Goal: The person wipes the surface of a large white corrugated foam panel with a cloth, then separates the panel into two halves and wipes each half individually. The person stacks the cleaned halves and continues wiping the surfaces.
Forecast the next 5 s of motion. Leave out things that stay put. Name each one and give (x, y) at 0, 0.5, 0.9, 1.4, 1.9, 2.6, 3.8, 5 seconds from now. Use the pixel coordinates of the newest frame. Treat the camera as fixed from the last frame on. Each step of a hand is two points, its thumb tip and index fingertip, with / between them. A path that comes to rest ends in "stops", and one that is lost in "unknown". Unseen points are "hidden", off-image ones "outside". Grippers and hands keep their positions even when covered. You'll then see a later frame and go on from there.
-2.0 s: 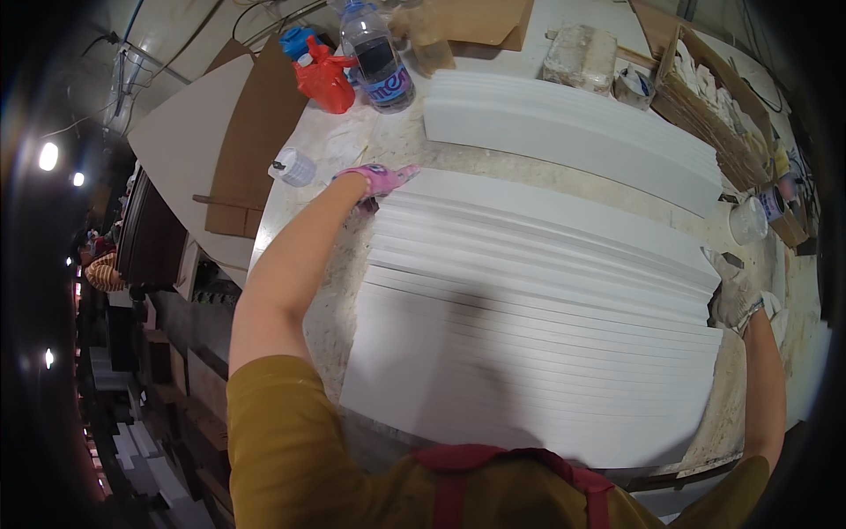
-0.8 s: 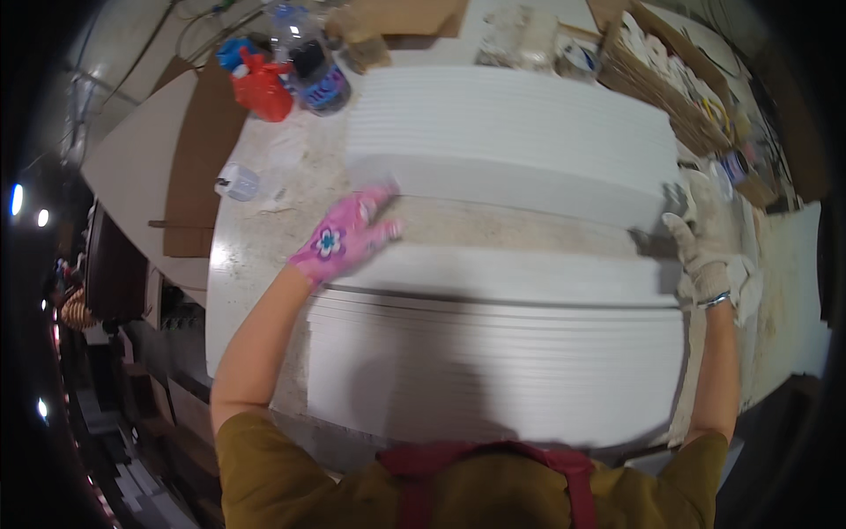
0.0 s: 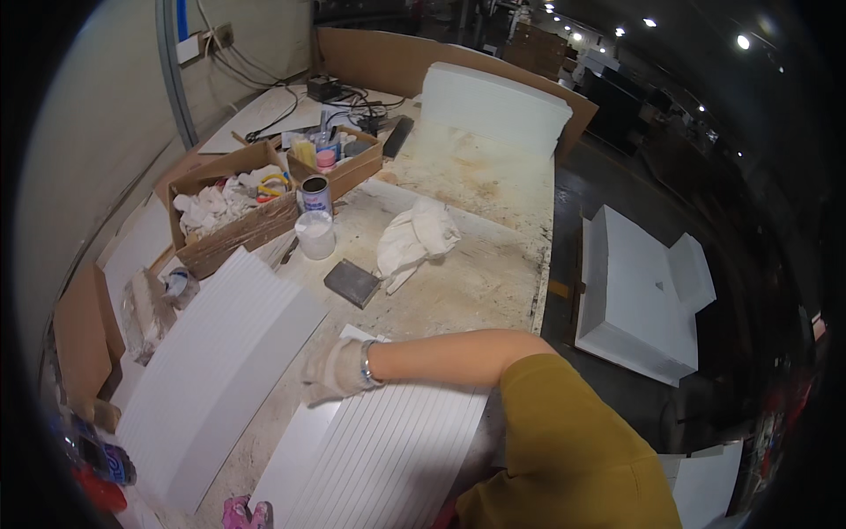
bundle of white slats: (324, 454) (332, 442) (341, 449) (327, 458) (287, 444) (326, 442) (316, 466) (271, 427)
left hand: (264, 506)/(245, 498) (277, 517)/(238, 495) outside/(263, 514) outside/(270, 504) (288, 525)/(228, 471) outside/(251, 482) outside outside
right hand: (312, 398)/(325, 379) (333, 437)/(336, 402) (421, 503)/(374, 482) (398, 402)/(350, 361) (364, 386)/(296, 363) (357, 304)/(377, 315) (378, 306)/(377, 315) (371, 340)/(343, 286)

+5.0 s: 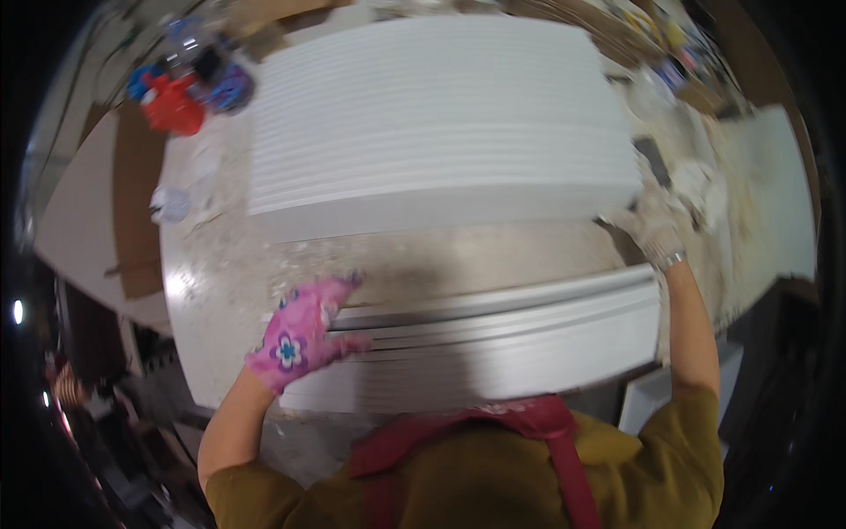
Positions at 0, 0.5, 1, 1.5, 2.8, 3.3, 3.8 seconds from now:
bundle of white slats: (482, 337) (468, 315) (465, 289) (455, 278) (450, 225) (465, 239) (465, 239)
thin bundle of white slats: (486, 382) (486, 382) (486, 382) (486, 382) (486, 382) (482, 377) (489, 333)
left hand: (353, 345)/(350, 283) (370, 385)/(367, 290) (386, 359)/(372, 273) (390, 319)/(408, 247) (257, 261)/(254, 250) (258, 318)/(253, 308) (247, 334)/(237, 316)
right hand: (611, 209)/(636, 152) (607, 321)/(655, 270) (598, 334)/(645, 283) (608, 327)/(653, 284) (654, 254)/(668, 207) (639, 305)/(648, 280) (642, 318)/(655, 278)

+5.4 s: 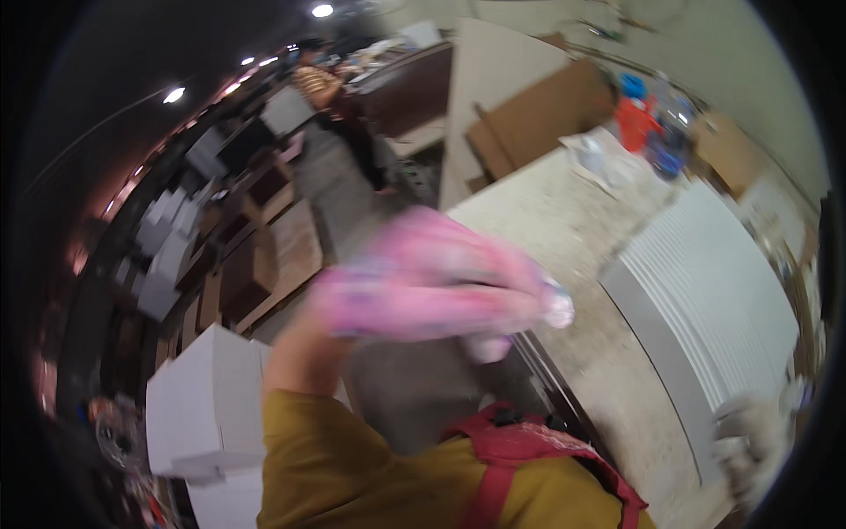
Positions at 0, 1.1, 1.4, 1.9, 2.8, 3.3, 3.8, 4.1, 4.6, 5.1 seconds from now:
left hand: (483, 361)/(524, 350) (455, 408)/(464, 409) (464, 412)/(475, 410) (463, 425)/(474, 419) (471, 409)/(473, 410) (468, 423)/(465, 425) (470, 417)/(468, 420) (465, 427)/(463, 428) stops
right hand: (714, 447)/(717, 433) (499, 412)/(501, 413) (480, 406)/(480, 405) (474, 394)/(471, 397) (486, 397)/(496, 397) (522, 389)/(519, 387) (545, 335)/(541, 340) (463, 400)/(477, 402) (475, 426)/(475, 432) (474, 441)/(473, 434)

